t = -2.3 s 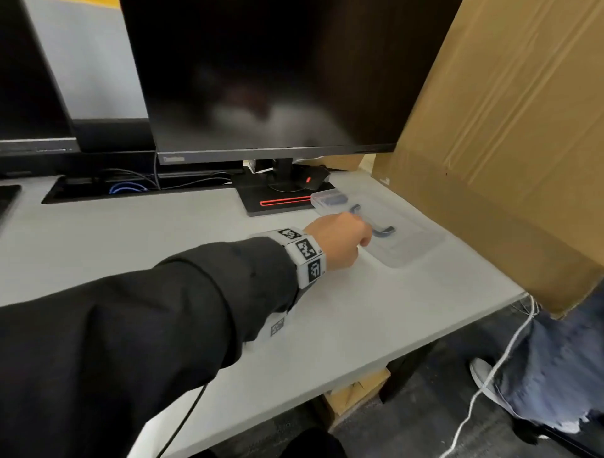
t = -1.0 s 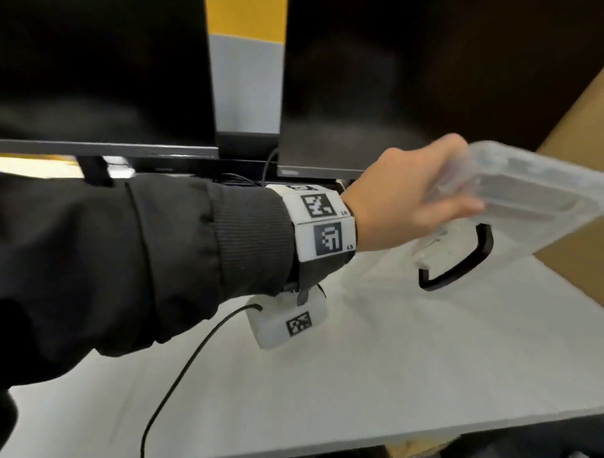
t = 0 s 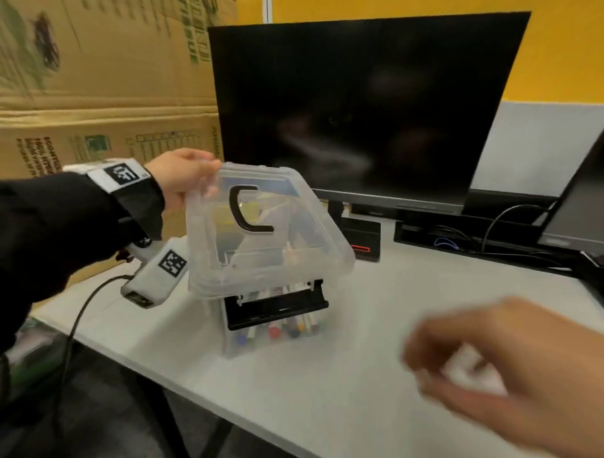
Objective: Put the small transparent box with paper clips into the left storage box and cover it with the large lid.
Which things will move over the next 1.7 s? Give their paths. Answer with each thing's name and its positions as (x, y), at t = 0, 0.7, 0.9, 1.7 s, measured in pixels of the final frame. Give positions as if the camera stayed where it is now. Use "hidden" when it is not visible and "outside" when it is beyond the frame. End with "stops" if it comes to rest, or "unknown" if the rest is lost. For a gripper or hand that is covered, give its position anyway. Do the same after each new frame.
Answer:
large clear lid with black handle: hidden (283, 250) (307, 255) (309, 254)

